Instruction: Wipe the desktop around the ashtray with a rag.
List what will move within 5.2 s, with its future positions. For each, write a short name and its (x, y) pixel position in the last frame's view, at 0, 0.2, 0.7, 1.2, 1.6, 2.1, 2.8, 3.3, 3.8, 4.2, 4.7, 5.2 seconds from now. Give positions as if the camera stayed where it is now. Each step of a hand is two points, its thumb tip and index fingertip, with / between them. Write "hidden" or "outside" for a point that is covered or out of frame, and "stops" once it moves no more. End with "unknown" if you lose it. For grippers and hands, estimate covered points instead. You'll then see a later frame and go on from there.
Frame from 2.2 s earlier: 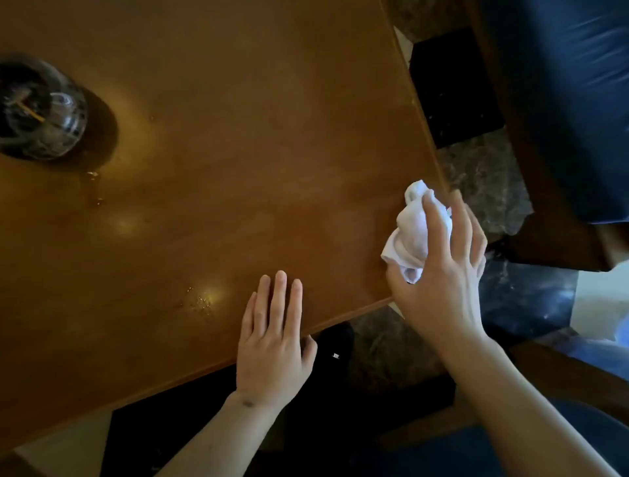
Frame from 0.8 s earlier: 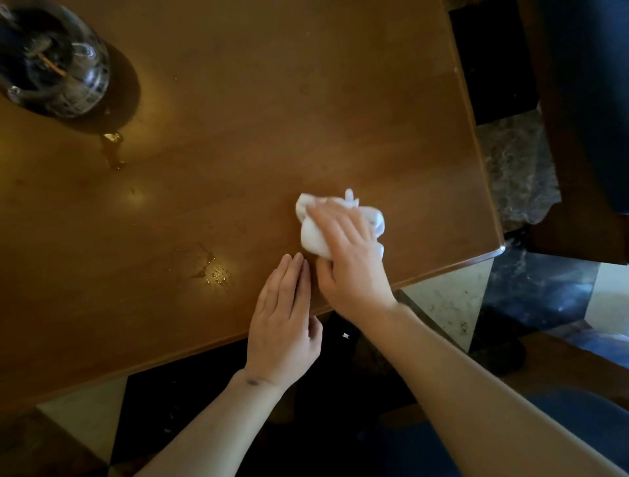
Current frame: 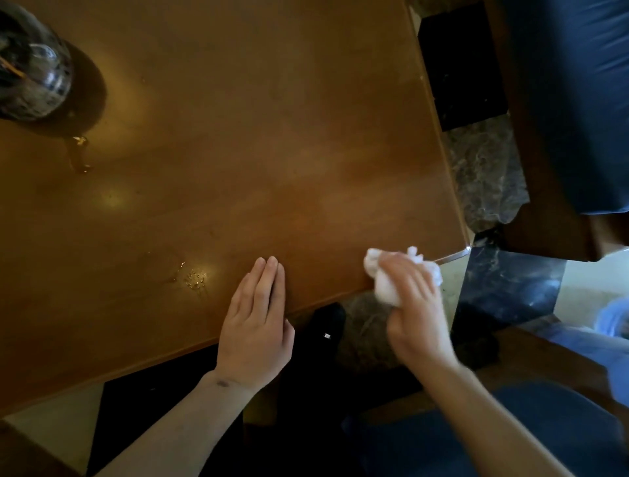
white crumpled rag: (401, 275) (427, 174) (392, 239) (301, 273) (305, 276) (291, 265) (175, 329) (111, 294) (122, 233) (226, 299) (313, 238) (349, 137)
left hand: (286, 312)/(274, 260) (284, 311)/(273, 261) (283, 314)/(275, 262) (250, 318)/(254, 281) (108, 319)/(79, 284) (100, 310)/(57, 286) (73, 333)/(54, 289) (58, 335)/(55, 290) (70, 337)/(60, 290) (73, 332)/(55, 287) (195, 225)/(181, 181) (212, 230)/(202, 200)
right hand: (401, 302)/(380, 261) (412, 199)/(417, 154) (389, 265)/(375, 225) (293, 298)/(274, 263) (296, 301)/(286, 261) (285, 290)/(282, 248) (174, 352)/(147, 327) (110, 324)/(80, 295) (122, 263)/(100, 227) (223, 324)/(201, 295) (305, 259)/(296, 223) (333, 152)/(349, 112)

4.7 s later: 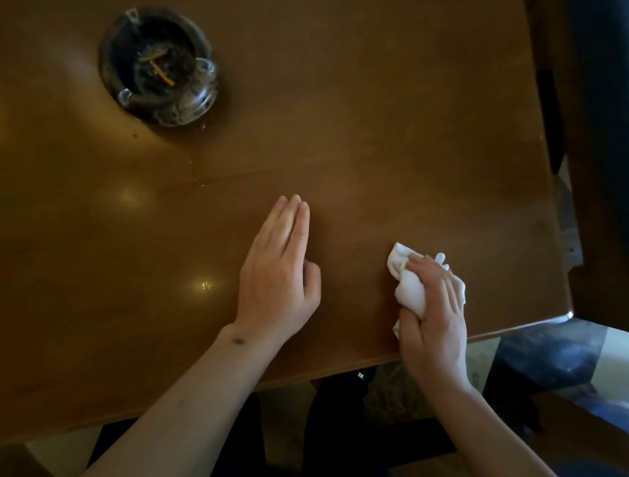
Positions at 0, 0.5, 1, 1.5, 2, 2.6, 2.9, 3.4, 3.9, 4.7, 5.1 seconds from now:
white crumpled rag: (425, 283) (473, 187) (348, 127) (513, 106) (401, 255) (390, 236) (271, 153) (179, 166) (112, 271) (222, 296) (129, 186)
left hand: (304, 252)/(299, 206) (317, 259)/(309, 227) (321, 266)/(312, 223) (326, 255)/(312, 223) (316, 262)/(307, 221) (150, 267)/(122, 234) (138, 273)/(110, 237) (123, 274)/(101, 240) (17, 291)/(20, 264) (62, 296)/(39, 262) (58, 302)/(40, 262)
right hand: (410, 303)/(408, 265) (453, 199)/(475, 162) (335, 158)/(323, 115) (491, 121)/(512, 81) (382, 272)/(369, 241) (372, 260)/(376, 219) (256, 179)/(258, 130) (163, 193)/(149, 147) (101, 310)/(68, 282) (214, 317)/(198, 293) (119, 219)/(103, 178)

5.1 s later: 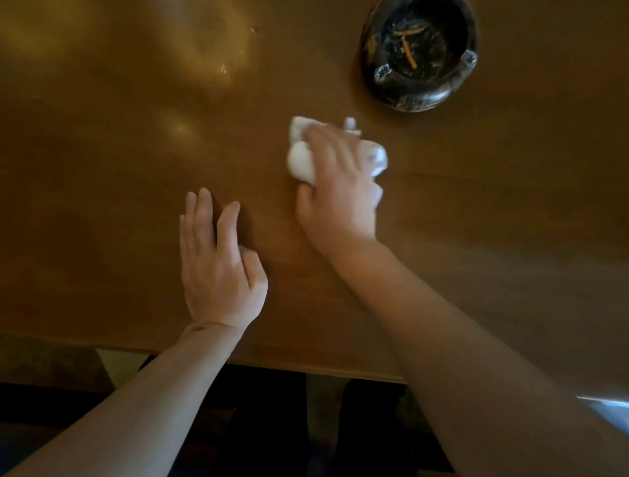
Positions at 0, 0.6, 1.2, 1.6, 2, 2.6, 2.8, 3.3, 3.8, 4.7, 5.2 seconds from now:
white crumpled rag: (335, 157) (452, 315) (565, 272) (594, 256) (593, 250) (572, 92) (520, 94) (618, 161) (524, 228) outside outside
left hand: (235, 246)/(228, 204) (247, 236)/(229, 201) (454, 200)/(460, 151) (470, 179)/(459, 129) (472, 178)/(461, 123) (468, 158)/(459, 121) (451, 155)/(452, 111) (440, 172)/(453, 125) (433, 183)/(452, 180) (586, 88)/(597, 59) (625, 48)/(620, 0)
right hand: (315, 186)/(312, 142) (431, 332)/(424, 295) (531, 289)/(553, 250) (561, 268)/(575, 237) (563, 262)/(577, 234) (543, 114)/(554, 63) (497, 116)/(490, 68) (583, 184)/(590, 142) (502, 253)/(493, 206) outside (628, 178)/outside

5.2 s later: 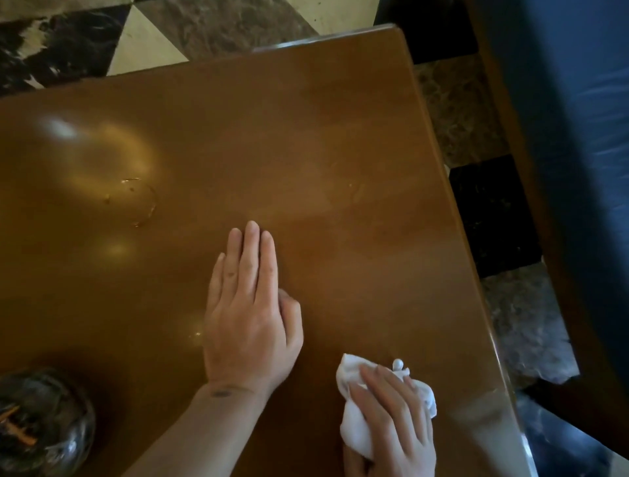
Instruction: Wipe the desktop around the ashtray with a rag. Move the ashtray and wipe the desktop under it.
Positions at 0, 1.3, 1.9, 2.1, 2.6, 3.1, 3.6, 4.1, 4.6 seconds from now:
white crumpled rag: (383, 403) (350, 166) (345, 165) (334, 213) (324, 210) (323, 208) (325, 208) (129, 186) (152, 182)
left hand: (281, 286)/(262, 234) (284, 288)/(258, 233) (284, 286)/(258, 231) (285, 283)/(259, 231) (217, 317)/(196, 250) (44, 395)/(15, 366) (53, 382)/outside (51, 382)/(4, 334) (50, 385)/(8, 336)
right hand: (348, 415)/(346, 379) (331, 197)/(329, 151) (326, 192)/(324, 149) (315, 231)/(311, 197) (310, 242)/(310, 194) (313, 239)/(318, 192) (312, 240)/(317, 194) (113, 222)/(108, 173) (143, 213)/(127, 164)

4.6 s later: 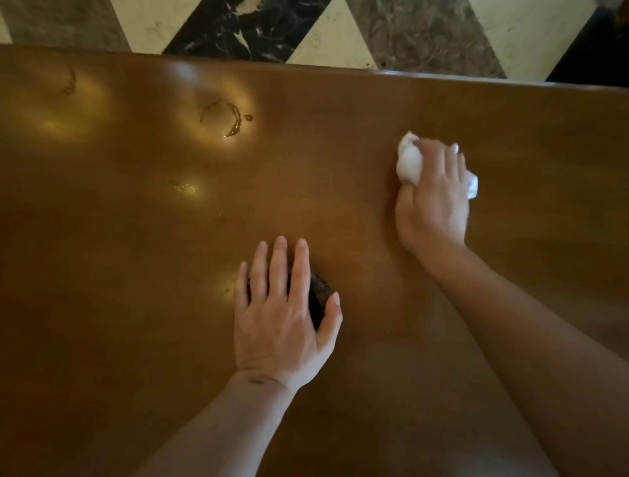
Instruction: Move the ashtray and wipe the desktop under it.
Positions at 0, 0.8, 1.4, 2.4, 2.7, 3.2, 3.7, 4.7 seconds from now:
white crumpled rag: (432, 169) (432, 158) (457, 110) (366, 204) (365, 203) (358, 199) (351, 196) (112, 246)
left hand: (331, 289)/(295, 243) (331, 289)/(296, 247) (328, 291)/(296, 248) (333, 291)/(299, 252) (322, 291)/(300, 250) (149, 336)/(109, 317) (160, 325)/(105, 318) (154, 333)/(110, 314)
right hand: (413, 190)/(415, 150) (417, 186)/(414, 145) (440, 131)/(451, 85) (344, 224)/(342, 189) (346, 222)/(343, 189) (346, 222)/(343, 184) (340, 217)/(337, 179) (108, 283)/(83, 241)

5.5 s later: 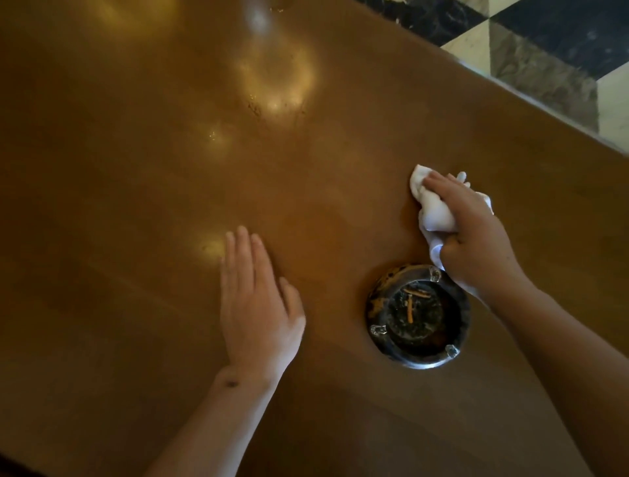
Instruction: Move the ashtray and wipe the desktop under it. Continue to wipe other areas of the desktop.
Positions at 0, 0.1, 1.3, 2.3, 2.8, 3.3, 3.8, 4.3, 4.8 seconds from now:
white crumpled rag: (445, 209) (448, 207) (461, 141) (355, 107) (457, 123) (347, 196) (281, 245) (281, 244) (79, 208)
left hand: (279, 273)/(249, 234) (314, 251)/(286, 204) (366, 237)/(366, 191) (363, 237)/(361, 203) (372, 241)/(368, 193) (164, 222)/(193, 194) (116, 300)/(135, 271) (54, 327)/(52, 278) (3, 322)/outside
right hand: (432, 240)/(424, 182) (433, 235)/(426, 178) (442, 165)/(445, 119) (332, 139)/(329, 90) (432, 137)/(459, 93) (320, 210)/(359, 170) (257, 263)/(285, 222) (262, 261)/(289, 225) (62, 239)/(61, 191)

